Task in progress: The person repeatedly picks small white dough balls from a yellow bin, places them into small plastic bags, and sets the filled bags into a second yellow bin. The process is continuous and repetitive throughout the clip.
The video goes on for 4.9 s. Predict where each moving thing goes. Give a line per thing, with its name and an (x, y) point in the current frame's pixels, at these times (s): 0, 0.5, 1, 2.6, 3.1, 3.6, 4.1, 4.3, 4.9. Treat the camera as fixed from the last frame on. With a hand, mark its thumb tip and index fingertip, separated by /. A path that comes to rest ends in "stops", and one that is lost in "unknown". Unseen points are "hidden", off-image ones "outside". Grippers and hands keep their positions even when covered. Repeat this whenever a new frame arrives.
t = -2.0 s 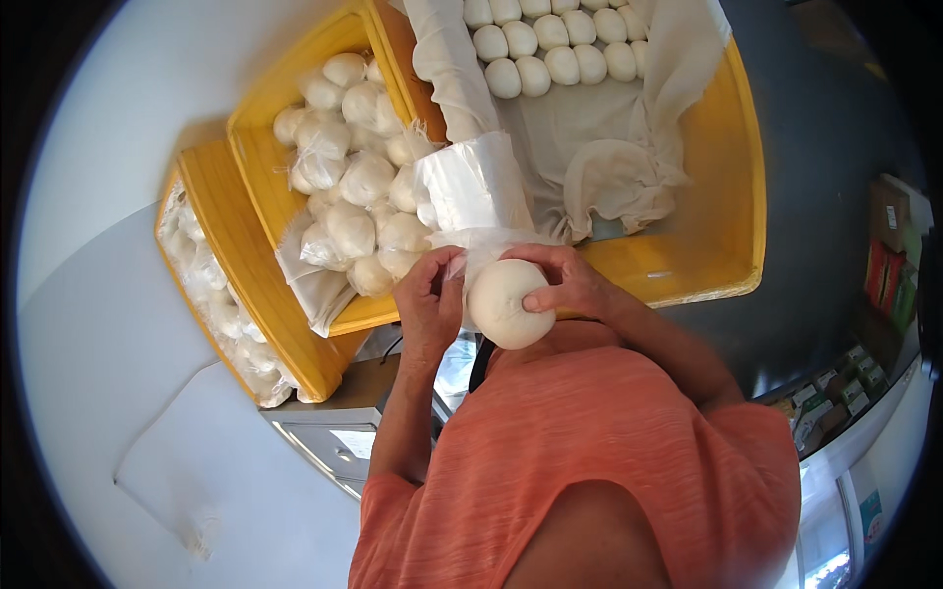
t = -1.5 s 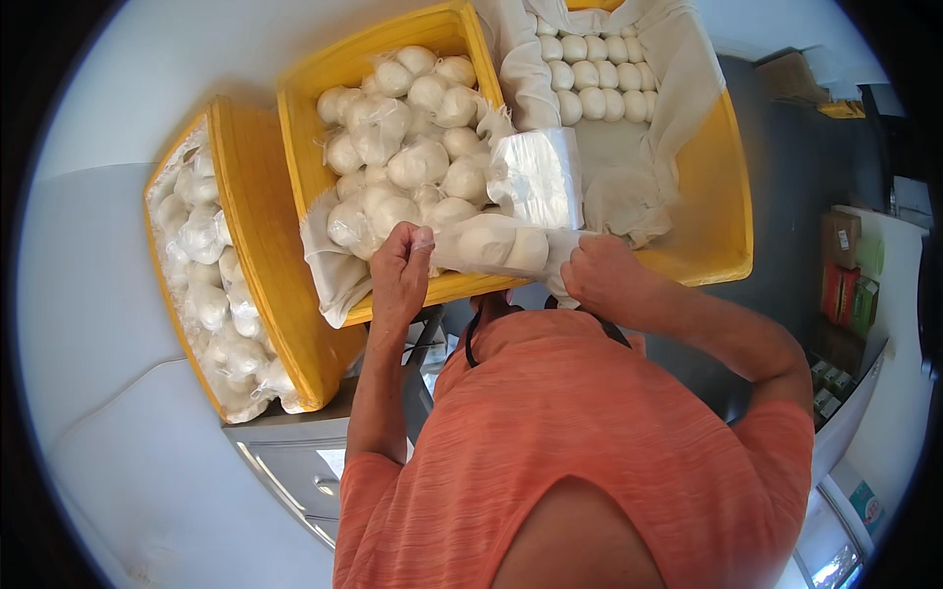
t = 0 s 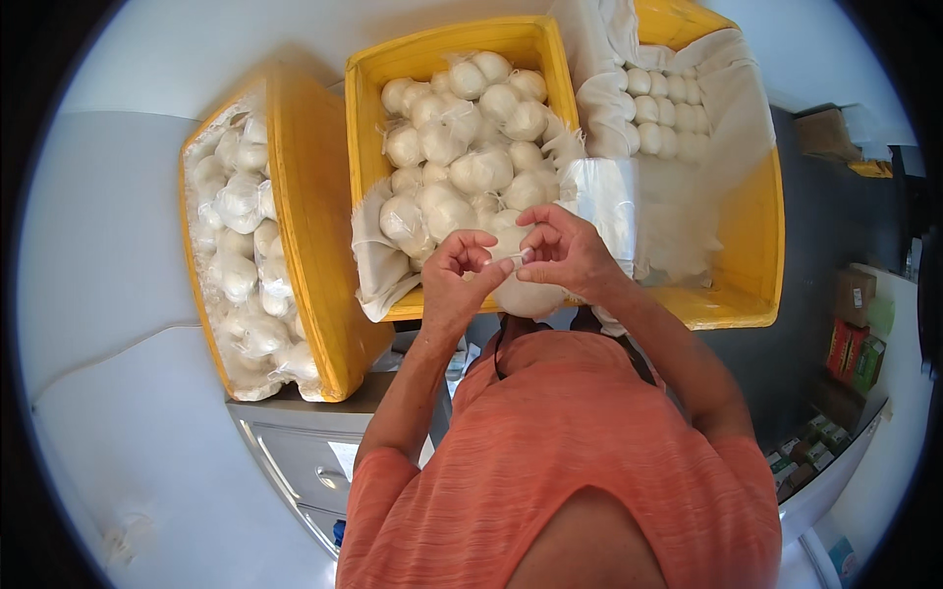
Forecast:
pair of white dough balls: (526, 283) (448, 214) stops
clear plastic bag: (523, 280) (448, 214) stops
pair of white dough balls: (659, 140) (659, 140) (659, 140) (659, 140) (659, 140) (659, 140) (654, 144) (647, 156) (735, 159)
clear plastic bag: hidden hidden (599, 206) (608, 205) (653, 215) (673, 188) (647, 188) (645, 191) (659, 191)
left hand: (505, 264)/(493, 243) (443, 202)/(419, 170) (557, 265)/(557, 239) (549, 216)/(542, 211) (607, 185)/(614, 173) (651, 185)/(643, 190) (633, 198)/(625, 204) (630, 197)/(622, 202) (647, 193)/(645, 202)
right hand: (523, 272)/(517, 228) (639, 465)/(599, 427) (632, 213)/(638, 209) (672, 190)/(680, 200) (697, 209)/(707, 213) (650, 161)/(658, 144) (641, 148)/(653, 134) (645, 150)/(643, 153) (764, 182)/(733, 140)

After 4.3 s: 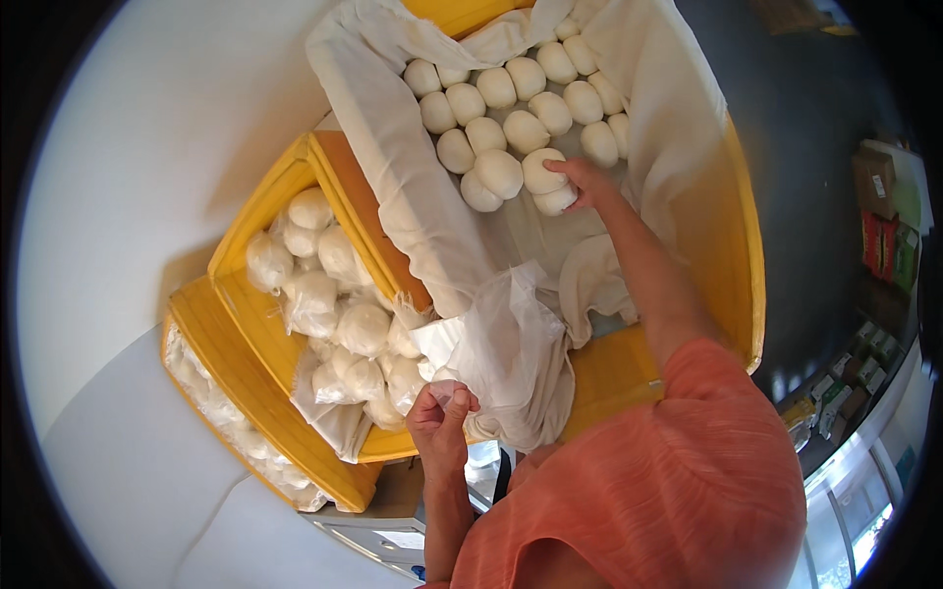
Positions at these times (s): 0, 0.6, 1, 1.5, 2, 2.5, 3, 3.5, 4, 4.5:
pair of white dough balls: (550, 181) (595, 290) (477, 410) (424, 420) (417, 449) (438, 439) (380, 425) (410, 385) stops
clear plastic bag: (501, 339) (503, 340) (456, 405) (426, 399) (437, 434) (452, 431) (391, 430) (410, 385) stops
clear plastic bag: hidden hidden hidden hidden hidden hidden hidden (483, 331) (460, 364) (404, 422)
left hand: (462, 391)/(461, 390) (461, 413)/(471, 409) (460, 517)/(471, 508) (348, 504)/(361, 503) (432, 520)/(421, 503) (419, 517)/(420, 506) (357, 516)/(335, 511) (448, 448)/(431, 429) (487, 396)/(483, 385) (365, 431)/(369, 427)
right hand: (543, 178)/(549, 171) (652, 356)/(601, 246) (487, 454)/(463, 418) (520, 455)/(511, 453) (419, 540)/(398, 493) (462, 525)/(436, 499) (445, 446)/(436, 418) (526, 321)/(533, 314) (486, 399)/(503, 392) (466, 381)/(452, 376)

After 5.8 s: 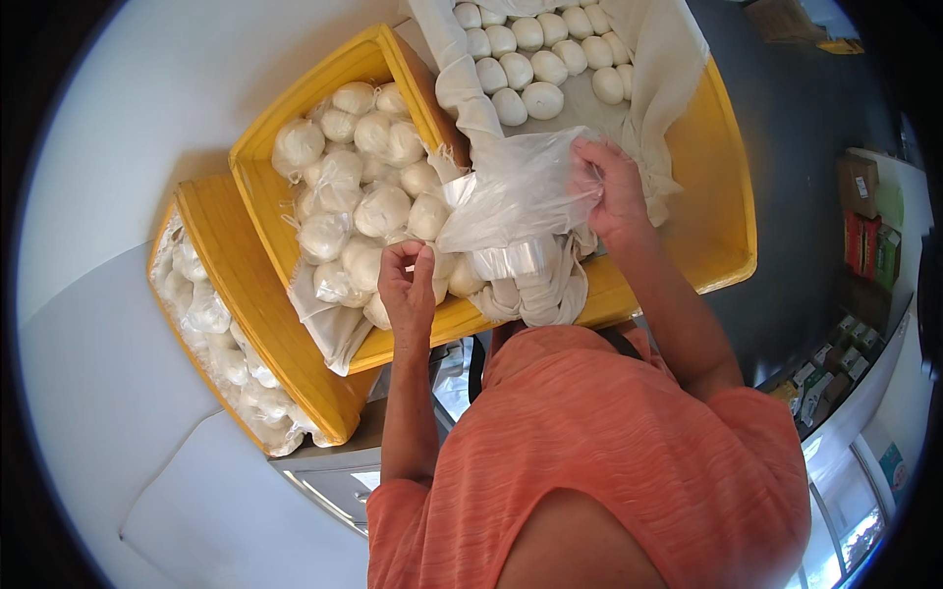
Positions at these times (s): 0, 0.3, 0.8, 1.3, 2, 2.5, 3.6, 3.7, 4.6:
pair of white dough balls: (526, 103) (526, 103) (521, 119) (516, 112) (575, 99) (488, 231) (433, 323) (429, 331) (426, 331)
clear plastic bag: (516, 191) (513, 227) (508, 270) (519, 267) (507, 213) (479, 228) (448, 326) (446, 328) (429, 330)
left hand: (431, 248)/(424, 241) (488, 202)/(480, 170) (468, 265)/(456, 262) (479, 260)/(465, 259) (449, 185)/(446, 191) (456, 271)/(448, 270) (439, 363)/(432, 333) (454, 375)/(451, 357) (391, 367)/(369, 348)
right hand: (575, 146)/(587, 157) (552, 198)/(565, 199) (532, 115)/(552, 105) (496, 123)/(517, 98) (576, 91)/(575, 77) (496, 217)/(498, 218) (425, 399)/(406, 328) (437, 397)/(419, 338) (438, 311)/(436, 290)

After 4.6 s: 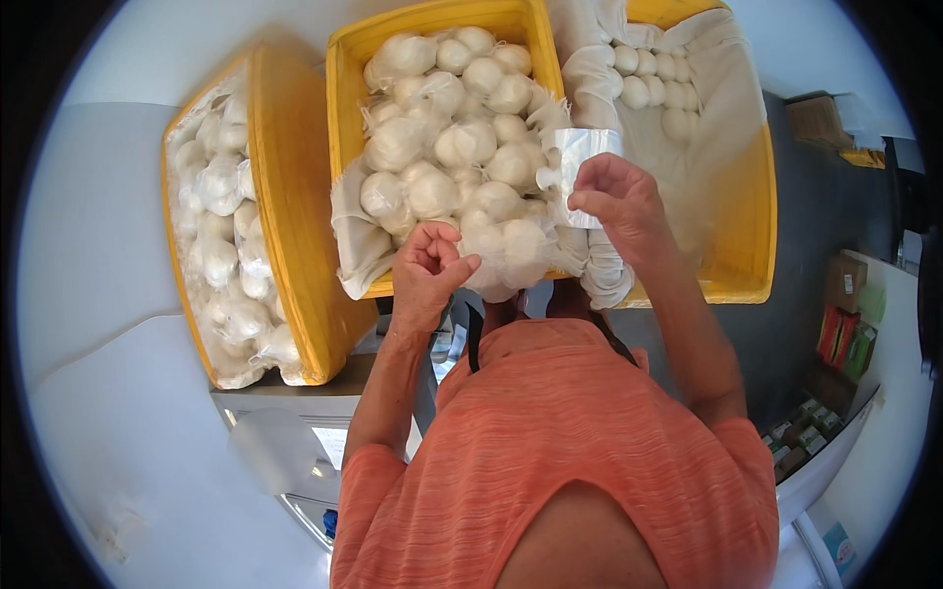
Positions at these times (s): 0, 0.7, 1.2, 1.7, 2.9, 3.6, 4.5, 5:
pair of white dough balls: (505, 250) (482, 156) stops
clear plastic bag: (505, 253) (482, 156) stops
pair of white dough balls: (601, 102) (601, 102) (601, 102) (601, 102) (601, 102) (602, 92) (598, 115) (680, 189)
clear plastic bag: hidden (591, 179) (593, 172) (471, 176) (682, 164) (615, 222) (588, 195) (605, 153)
left hand: (478, 262)/(459, 235) (414, 198)/(400, 169) (580, 213)/(577, 192) (448, 145)/(441, 133) (655, 190)/(650, 145) (595, 215)/(597, 196) (567, 163)/(559, 158) (582, 127)/(588, 117)
right hand: (575, 202)/(578, 183) (633, 178)/(627, 179) (618, 195)/(624, 174) (564, 179)/(559, 163) (693, 169)/(703, 173) (596, 92)/(607, 86) (599, 131)/(597, 109) (729, 218)/(691, 159)

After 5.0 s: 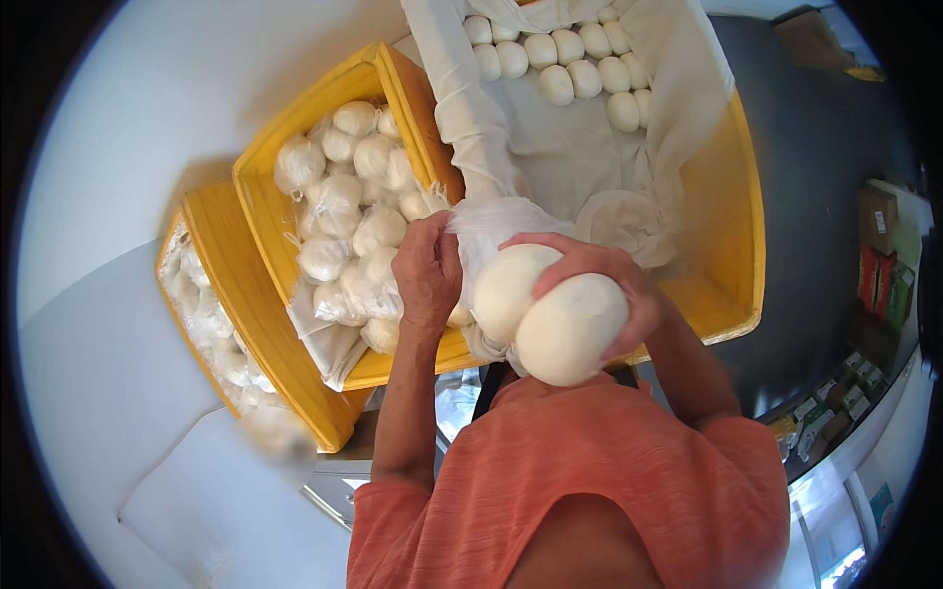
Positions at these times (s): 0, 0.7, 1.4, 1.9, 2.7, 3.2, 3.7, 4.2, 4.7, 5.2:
pair of white dough balls: (548, 312) (457, 279) (486, 274) (465, 321) (461, 354) (452, 349) (337, 234) (395, 209) stops
clear plastic bag: (494, 236) (442, 239) (475, 235) (473, 304) (470, 337) (462, 347) (342, 236) (395, 209) stops
clear plastic bag: hidden hidden hidden hidden hidden hidden (483, 281) (499, 249) (498, 271) (482, 276)
left hand: (444, 232)/(445, 219) (380, 355)/(363, 354) (399, 340)/(404, 338) (352, 371)/(378, 380) (411, 398)/(414, 397) (432, 416)/(442, 388) (360, 377)/(331, 355) (443, 358)/(437, 331) (477, 319)/(475, 299) (389, 287)/(391, 288)
right hand: (612, 350)/(549, 279) (432, 317)/(436, 264) (454, 326)/(463, 264) (559, 351)/(563, 336) (439, 405)/(438, 354) (460, 429)/(433, 373) (505, 249)/(502, 229) (548, 246)/(556, 240) (547, 278)/(546, 270) (582, 260)/(597, 258)

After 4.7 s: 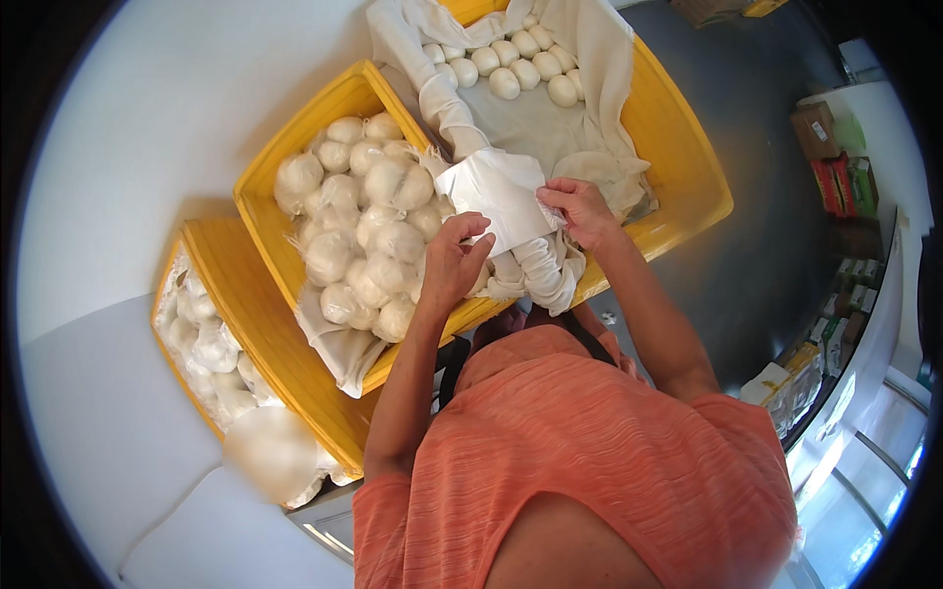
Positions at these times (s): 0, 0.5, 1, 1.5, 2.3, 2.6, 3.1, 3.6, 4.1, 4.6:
pair of white dough balls: (570, 88) (570, 88) (570, 88) (570, 88) (570, 88) (570, 88) (570, 88) (566, 90) (572, 103) (598, 76)
clear plastic bag: (498, 196) (485, 205) (342, 320) (342, 391) (520, 184) (540, 199) (544, 172) (537, 176) (521, 181) (514, 170)
white cloth liner: (538, 133) (538, 133) (538, 133) (538, 133) (538, 133) (538, 133) (551, 106) (532, 120) stops
left hand: (490, 238)/(484, 223) (405, 228)/(405, 231) (279, 345)/(279, 328) (288, 426)/(279, 405) (438, 244)/(412, 226) (503, 187)/(495, 170) (521, 167)/(520, 152) (530, 182)/(511, 180) (521, 184)/(509, 179) (479, 167)/(474, 167)
right hand: (540, 189)/(537, 187) (564, 177)/(575, 173) (460, 218)/(455, 209) (367, 369)/(356, 364) (543, 143)/(560, 155) (585, 121)/(595, 111) (657, 22)/(660, 21) (556, 105)/(566, 82) (577, 119)/(565, 100) (612, 78)/(591, 62)

